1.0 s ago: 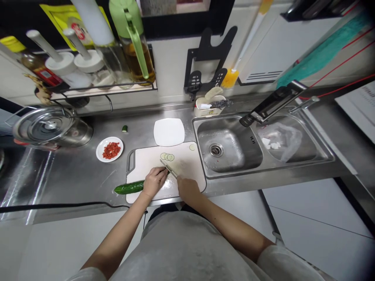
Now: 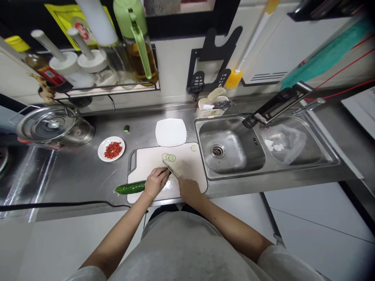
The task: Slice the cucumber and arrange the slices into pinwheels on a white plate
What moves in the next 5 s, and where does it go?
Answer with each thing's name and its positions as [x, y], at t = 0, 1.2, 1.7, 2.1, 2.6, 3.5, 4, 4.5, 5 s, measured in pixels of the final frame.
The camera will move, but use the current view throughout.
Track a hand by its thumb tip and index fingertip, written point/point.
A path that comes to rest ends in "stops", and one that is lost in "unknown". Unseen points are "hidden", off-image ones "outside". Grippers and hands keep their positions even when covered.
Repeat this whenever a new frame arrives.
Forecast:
kitchen knife with black handle: [174, 173] [179, 172] [190, 175] [192, 179] [192, 180] [188, 173] [178, 174] stops
thin cucumber slice: hidden hidden [176, 171] [178, 172] [175, 159] stops
left hand: [167, 175]/[170, 172] [167, 175]/[170, 171] [174, 170]/[174, 166] [175, 169]/[176, 169] [172, 157]/[174, 158] [164, 171]/[167, 168] [166, 175]/[169, 170] stops
right hand: [183, 185]/[181, 183] [185, 181]/[185, 179] [197, 179]/[192, 170] [200, 183]/[195, 174] [202, 185]/[197, 176] [194, 181]/[193, 180] [185, 185]/[184, 182] [185, 186]/[184, 183] [186, 188]/[184, 185]

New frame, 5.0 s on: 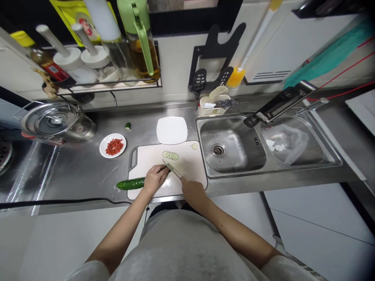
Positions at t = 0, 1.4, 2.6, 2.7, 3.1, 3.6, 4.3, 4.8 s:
kitchen knife with black handle: [177, 173] [174, 171] [176, 169] [176, 169] [176, 169] [180, 170] [192, 172] [197, 178]
left hand: [167, 172]/[169, 169] [167, 172]/[170, 170] [167, 173]/[171, 168] [167, 173]/[171, 168] [168, 173]/[171, 168] [165, 170]/[166, 163] [181, 164]/[182, 162] [178, 160]/[179, 161]
right hand: [186, 185]/[184, 182] [184, 183]/[181, 181] [184, 181]/[181, 180] [184, 181]/[181, 180] [183, 179]/[181, 179] [187, 175]/[186, 174] [201, 177]/[196, 167] [207, 188]/[205, 175]

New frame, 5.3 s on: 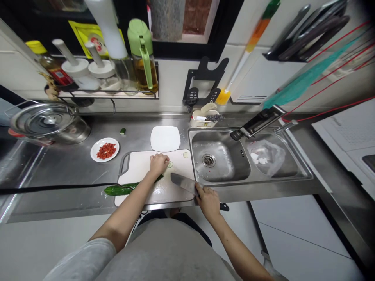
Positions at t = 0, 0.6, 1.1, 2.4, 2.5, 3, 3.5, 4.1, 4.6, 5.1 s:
kitchen knife with black handle: [188, 185] [185, 180] [181, 179] [166, 181] [166, 180] [166, 180] [165, 179] [165, 178] [166, 177] [170, 178]
left hand: [168, 161]/[168, 162] [154, 169]/[156, 167] [157, 178]/[161, 174] stops
right hand: [198, 195]/[197, 184] [194, 190]/[193, 184] [185, 187]/[185, 186] [175, 195]/[173, 190] [174, 196]/[173, 190] [174, 191]/[171, 188] [172, 190]/[170, 189] stops

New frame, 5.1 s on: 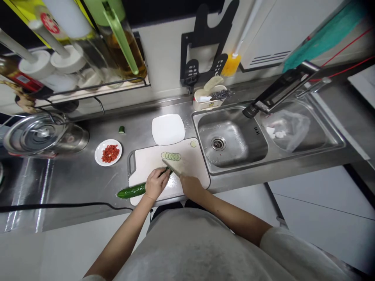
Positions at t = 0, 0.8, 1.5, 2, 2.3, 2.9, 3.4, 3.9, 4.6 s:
kitchen knife with black handle: [180, 173] [188, 174] [193, 179] [195, 178] [198, 179] [182, 174] [180, 175] [178, 176] [176, 174]
thin cucumber slice: hidden [177, 166] [181, 162] [180, 158] stops
left hand: [168, 176]/[171, 170] [174, 168]/[173, 161] [178, 160]/[180, 161] [178, 155]/[178, 157] [170, 155]/[171, 154] [167, 176]/[170, 170] stops

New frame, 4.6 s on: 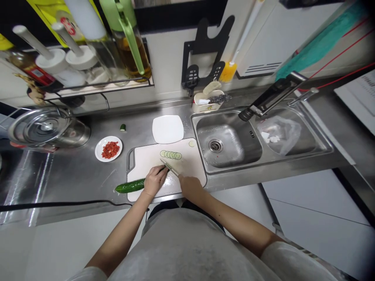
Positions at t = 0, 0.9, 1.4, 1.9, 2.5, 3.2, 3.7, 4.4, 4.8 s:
kitchen knife with black handle: [175, 171] [174, 170] [173, 169] [176, 170] [181, 170] [188, 177] [192, 179] [195, 181] [192, 178]
thin cucumber slice: hidden hidden hidden hidden [174, 166] [178, 175] [180, 160] [181, 157] [181, 157]
left hand: [166, 173]/[169, 168] [166, 173]/[169, 168] [166, 173]/[169, 168] [166, 173]/[169, 168] [154, 162]/[156, 159] [177, 173]/[178, 173] [177, 158]/[178, 159] [179, 153]/[180, 155] [151, 150]/[152, 146]

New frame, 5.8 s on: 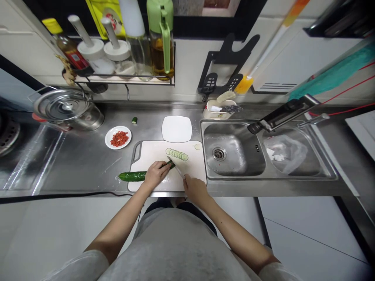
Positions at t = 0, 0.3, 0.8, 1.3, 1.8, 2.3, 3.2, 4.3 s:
right hand: [185, 180]/[186, 180] [186, 180]/[186, 180] [186, 182]/[185, 181] [186, 185]/[184, 182] [185, 182]/[182, 180] [184, 181]/[181, 179] [184, 178]/[182, 177] [193, 179]/[190, 176]

